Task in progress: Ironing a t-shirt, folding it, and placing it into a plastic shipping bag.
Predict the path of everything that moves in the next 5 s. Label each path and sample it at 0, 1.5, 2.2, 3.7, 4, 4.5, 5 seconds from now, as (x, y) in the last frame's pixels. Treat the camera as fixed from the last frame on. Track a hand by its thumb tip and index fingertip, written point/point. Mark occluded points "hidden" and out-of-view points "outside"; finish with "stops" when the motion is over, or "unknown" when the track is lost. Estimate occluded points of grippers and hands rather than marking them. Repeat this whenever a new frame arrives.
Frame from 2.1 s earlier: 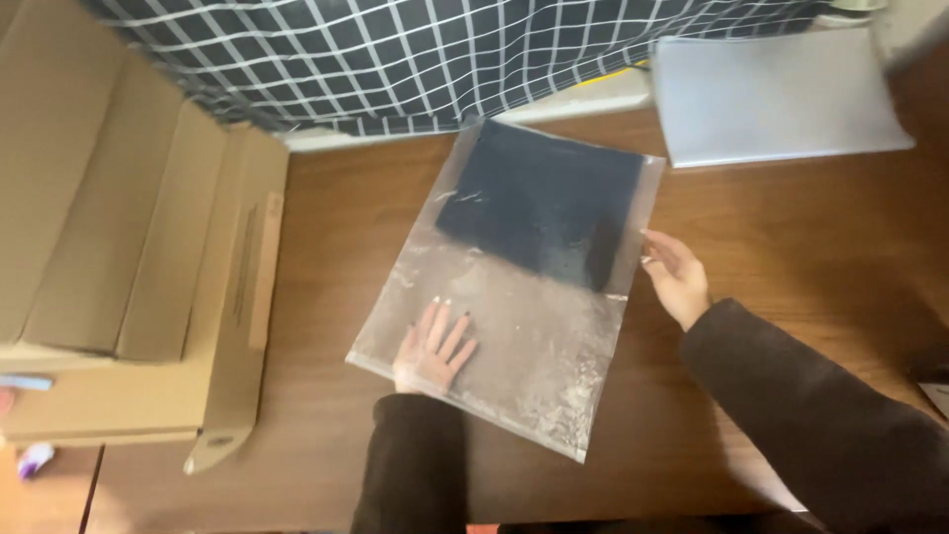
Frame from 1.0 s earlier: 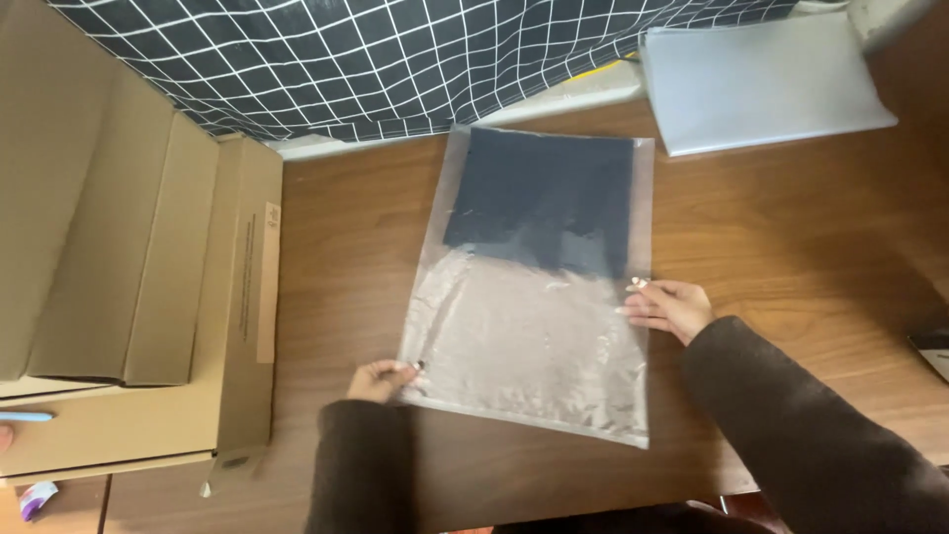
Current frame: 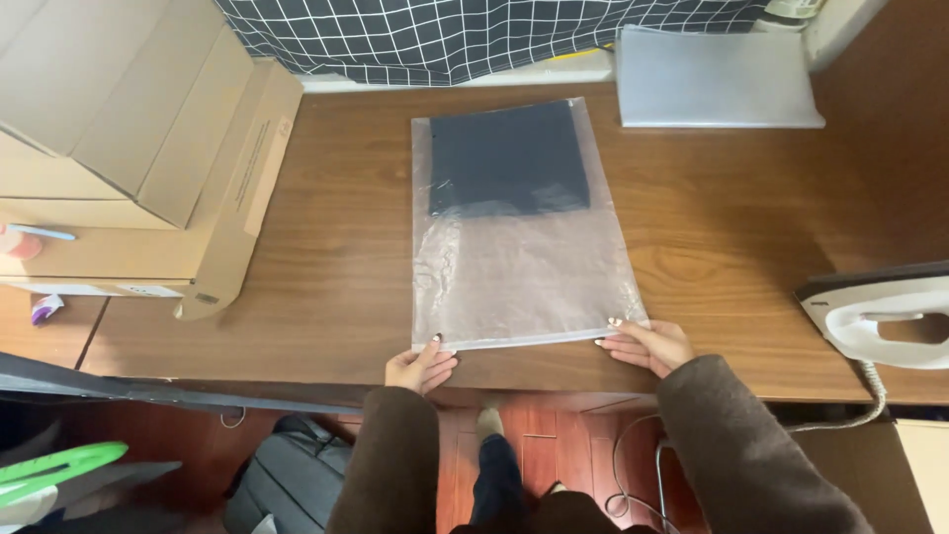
left hand: (440, 338)/(435, 352) (442, 340)/(447, 345) (450, 337)/(455, 341) (531, 322)/(534, 332) (518, 323)/(520, 337) (477, 322)/(476, 343) (429, 330)/(429, 349)
right hand: (614, 323)/(619, 330) (618, 329)/(612, 339) (555, 328)/(549, 337) (530, 323)/(528, 340) (533, 322)/(534, 337) (579, 320)/(582, 334) (620, 321)/(622, 335)

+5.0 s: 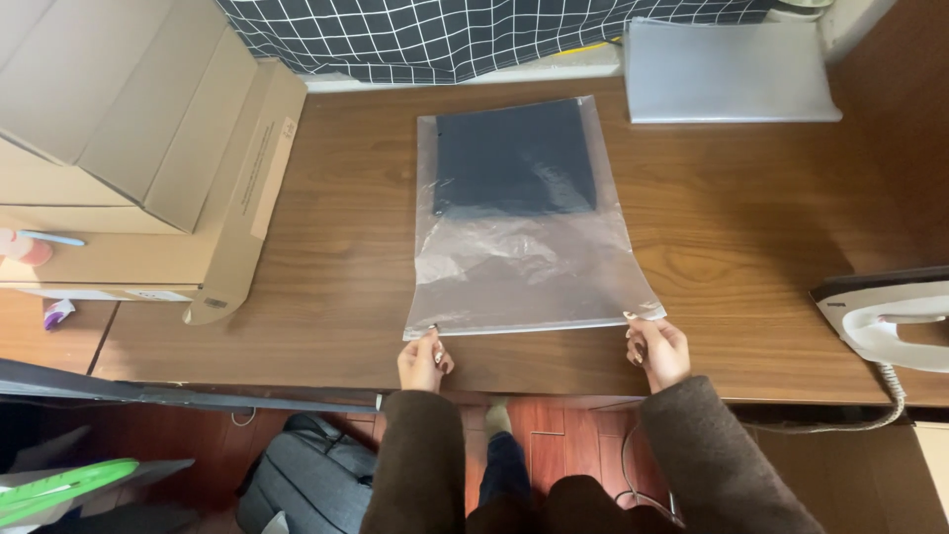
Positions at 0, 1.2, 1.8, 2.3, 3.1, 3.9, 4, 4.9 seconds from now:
clear plastic bag with folded dark t-shirt: (520, 214) (500, 228) (445, 243) (440, 236) (464, 251) (446, 263) (446, 262) (444, 240)
left hand: (435, 329)/(435, 349) (514, 337)/(524, 336) (376, 340)/(375, 347) (337, 299)/(330, 293) (491, 343)/(492, 345) (343, 297)/(342, 295) (340, 283)/(340, 280) (304, 207)/(309, 207)
right hand: (628, 320)/(630, 334) (582, 370)/(577, 381) (619, 274)/(615, 282) (606, 222)/(608, 229) (595, 354)/(595, 363) (574, 227)/(574, 230) (559, 215)/(559, 215) (547, 146)/(546, 156)

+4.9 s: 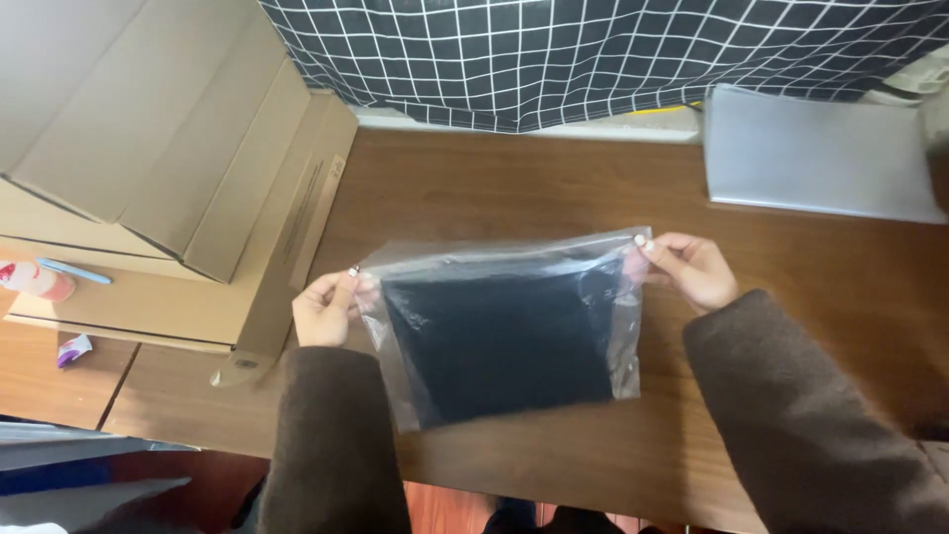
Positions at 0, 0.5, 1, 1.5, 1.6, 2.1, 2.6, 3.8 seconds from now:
clear plastic bag with folded dark t-shirt: (507, 329) (581, 307) (668, 410) (618, 360) (617, 359) (619, 357) (623, 348) (665, 325)
left hand: (353, 273)/(357, 272) (393, 268)/(403, 275) (480, 332)/(486, 343) (503, 259)/(500, 267) (510, 258)/(505, 266) (501, 285)/(493, 287) (507, 320)/(503, 318) (551, 308)/(547, 303)
right hand: (636, 241)/(633, 250) (792, 252)/(795, 259) (911, 370)/(906, 404) (768, 283)/(762, 295) (760, 280)/(753, 290) (771, 329)/(770, 325) (745, 370)/(741, 369) (787, 356)/(787, 355)

